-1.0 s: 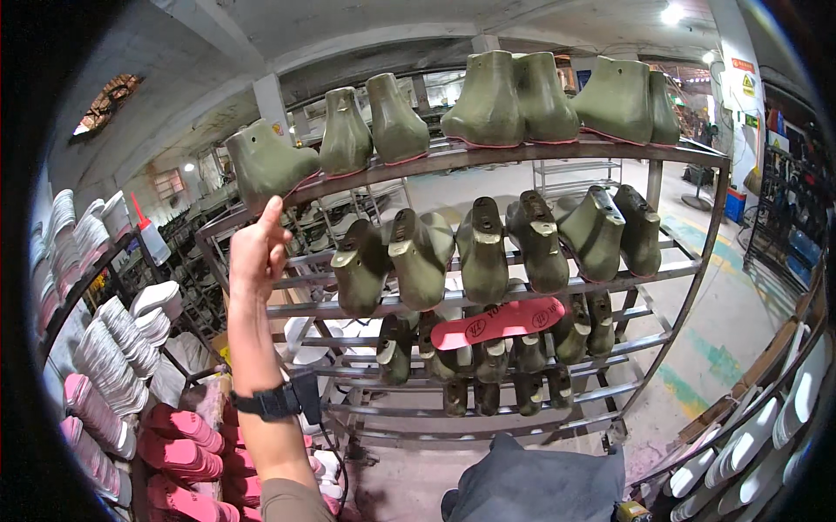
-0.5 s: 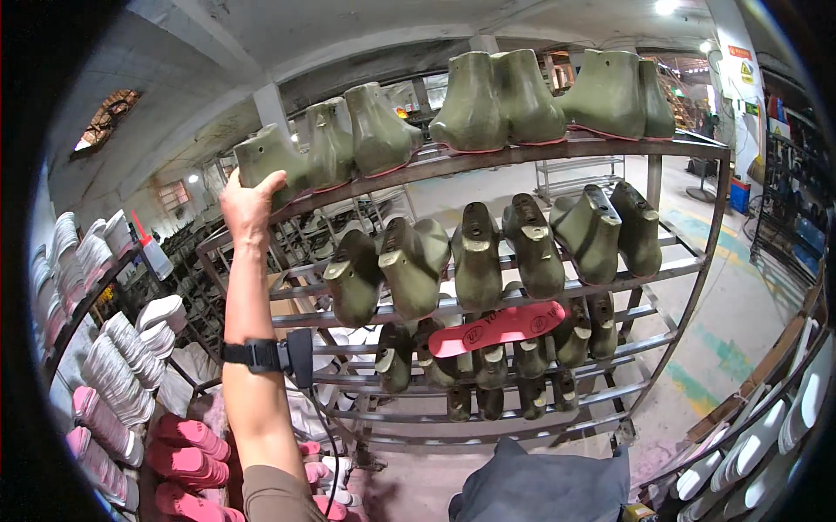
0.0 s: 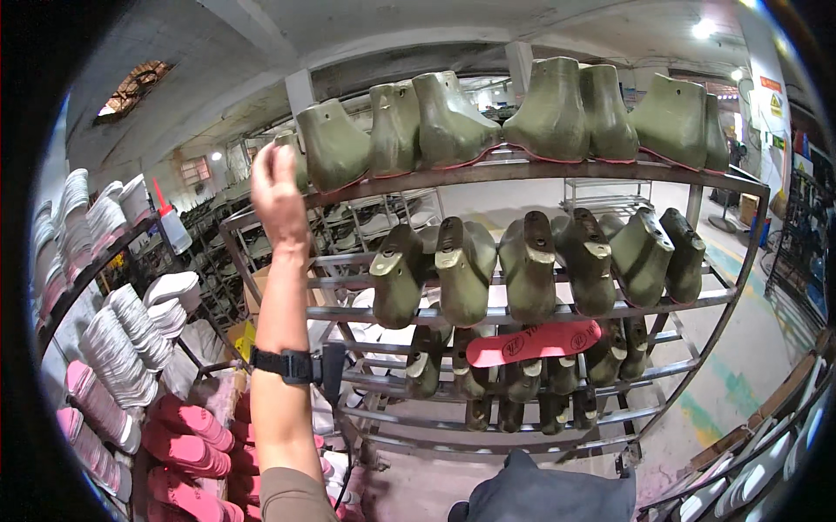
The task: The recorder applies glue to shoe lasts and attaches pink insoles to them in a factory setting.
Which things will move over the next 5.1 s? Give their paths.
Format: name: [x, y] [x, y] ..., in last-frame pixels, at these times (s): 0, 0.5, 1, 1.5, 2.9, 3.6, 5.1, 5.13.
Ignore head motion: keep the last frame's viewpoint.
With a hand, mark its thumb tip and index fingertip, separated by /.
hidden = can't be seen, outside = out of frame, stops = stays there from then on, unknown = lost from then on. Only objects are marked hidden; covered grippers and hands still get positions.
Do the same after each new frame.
green shoe last: [293, 157] [279, 156] [233, 255] [545, 515] [568, 508] [564, 506] [574, 507] [574, 508]
pink printed insole: [533, 342] [533, 342] [533, 342] [533, 342] outside stops
left hand: [290, 145]/[281, 141] [290, 166]/[271, 160] [196, 307]/[205, 288] [499, 498]/[509, 497] outside/[555, 505] stops

